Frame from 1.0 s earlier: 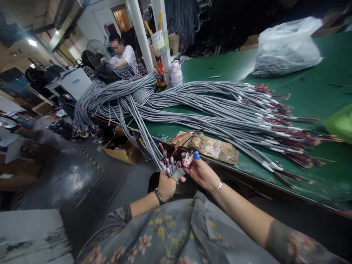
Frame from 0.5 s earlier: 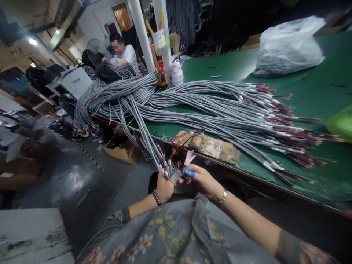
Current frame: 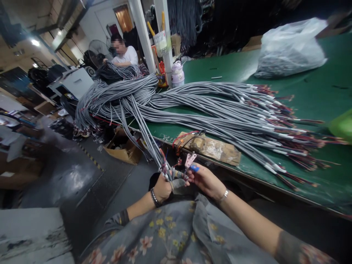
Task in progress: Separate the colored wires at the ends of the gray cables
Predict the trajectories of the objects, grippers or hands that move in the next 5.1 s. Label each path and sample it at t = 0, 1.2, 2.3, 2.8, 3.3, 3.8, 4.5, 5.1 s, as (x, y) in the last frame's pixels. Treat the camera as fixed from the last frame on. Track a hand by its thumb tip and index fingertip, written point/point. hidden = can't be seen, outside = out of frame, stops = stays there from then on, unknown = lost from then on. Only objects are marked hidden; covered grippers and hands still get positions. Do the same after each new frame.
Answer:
bunch of gray cables with colored wire ends: (155, 151) (154, 149) (153, 159) (152, 159) (149, 155) (149, 152) (148, 150) (148, 149)
left hand: (186, 180)/(187, 180) (182, 176)/(184, 177) (171, 185)/(180, 182) (161, 182)/(169, 175) (161, 182)/(174, 181) (166, 175)/(169, 172) (164, 176)/(166, 179) (168, 169)/(173, 165)
right hand: (190, 164)/(189, 170) (194, 153)/(189, 161) (202, 183)/(197, 181) (195, 185)/(191, 185) (177, 184)/(173, 185) (172, 184)/(170, 187) (173, 179)/(172, 179) (175, 184)/(169, 184)

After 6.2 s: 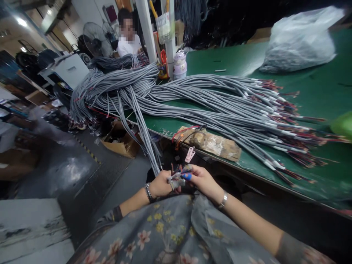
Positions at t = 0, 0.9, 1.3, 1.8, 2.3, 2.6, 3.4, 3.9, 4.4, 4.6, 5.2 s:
left hand: (187, 183)/(179, 189) (185, 172)/(180, 178) (186, 172)/(181, 178) (181, 166)/(178, 174) (181, 167)/(178, 175) (178, 165)/(177, 171) (186, 168)/(181, 173) (189, 167)/(183, 173) (190, 167)/(182, 174) (189, 168)/(181, 175) (184, 164)/(181, 172)
right hand: (181, 174)/(183, 176) (182, 169)/(184, 170) (180, 169)/(183, 169) (182, 170)/(185, 171) (183, 169)/(186, 171) (182, 172)/(185, 174) (193, 149)/(185, 159) (195, 148)/(187, 160) (194, 145)/(184, 153) (197, 145)/(186, 154) (194, 149)/(187, 156)

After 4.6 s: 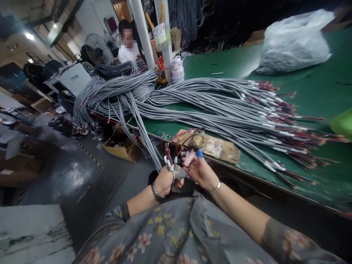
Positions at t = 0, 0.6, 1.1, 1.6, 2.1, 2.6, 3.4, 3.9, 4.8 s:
left hand: (188, 171)/(181, 178) (184, 167)/(181, 175) (186, 169)/(182, 178) (182, 169)/(178, 177) (182, 169)/(179, 177) (184, 170)/(181, 178) (179, 167)/(176, 174) (181, 166)/(178, 174) (177, 169)/(175, 176)
right hand: (196, 148)/(185, 157) (193, 152)/(186, 159) (191, 150)/(188, 155) (192, 152)/(187, 157) (194, 153)/(192, 161) (194, 150)/(188, 154) (192, 153)/(188, 158) stops

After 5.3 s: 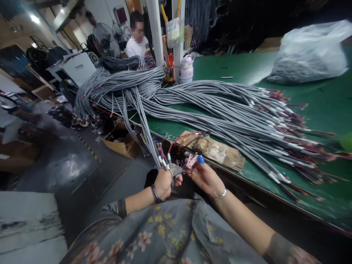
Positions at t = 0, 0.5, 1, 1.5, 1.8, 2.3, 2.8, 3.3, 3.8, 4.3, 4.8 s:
left hand: (183, 165)/(178, 173) (183, 167)/(179, 174) (180, 169)/(179, 174) (181, 168)/(179, 174) (183, 168)/(181, 177) (185, 167)/(182, 177) (186, 167)/(183, 178) (186, 168)/(182, 177) (185, 169)/(181, 179) (183, 176)/(178, 185) (189, 179)/(181, 188)
right hand: (197, 156)/(191, 159) (193, 157)/(191, 156) (196, 156)/(189, 158) (194, 155)/(188, 157) (196, 156)/(189, 158) (196, 156)/(190, 158) (196, 156)/(191, 157) (196, 156)/(190, 157) (198, 155)/(192, 159) (187, 175)/(187, 177) (184, 175)/(184, 177)

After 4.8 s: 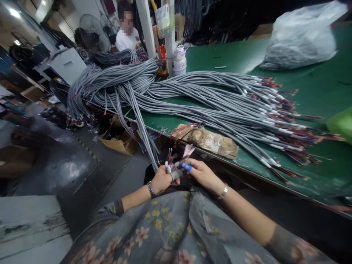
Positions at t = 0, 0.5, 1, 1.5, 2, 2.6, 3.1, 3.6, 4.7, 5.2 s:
left hand: (185, 171)/(179, 180) (186, 178)/(179, 183) (180, 163)/(177, 173) (180, 165)/(177, 175) (179, 164)/(176, 174) (179, 164)/(176, 174) (182, 160)/(178, 168) (187, 163)/(181, 175) (181, 158)/(178, 167) (183, 160)/(180, 169)
right hand: (181, 167)/(181, 169) (180, 168)/(182, 169) (181, 168)/(182, 167) (178, 165)/(181, 168) (177, 163)/(179, 165) (179, 163)/(180, 166) (191, 146)/(182, 152) (192, 145)/(184, 149) (191, 146)/(183, 152) (190, 144)/(185, 149)

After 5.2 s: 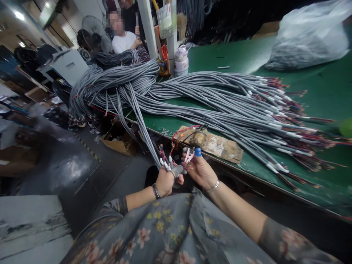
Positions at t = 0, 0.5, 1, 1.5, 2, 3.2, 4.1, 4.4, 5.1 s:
left hand: (185, 164)/(181, 173) (187, 174)/(181, 184) (186, 171)/(181, 182) (185, 171)/(181, 183) (184, 172)/(181, 183) (188, 168)/(183, 173) (187, 165)/(183, 174) (186, 166)/(183, 177) (188, 173)/(182, 184)
right hand: (192, 147)/(187, 151) (184, 171)/(185, 173) (187, 174)/(186, 173) (181, 169)/(183, 172) (180, 168)/(183, 171) (194, 148)/(186, 156) (193, 150)/(186, 155) (195, 150)/(186, 157) (185, 169)/(185, 172)

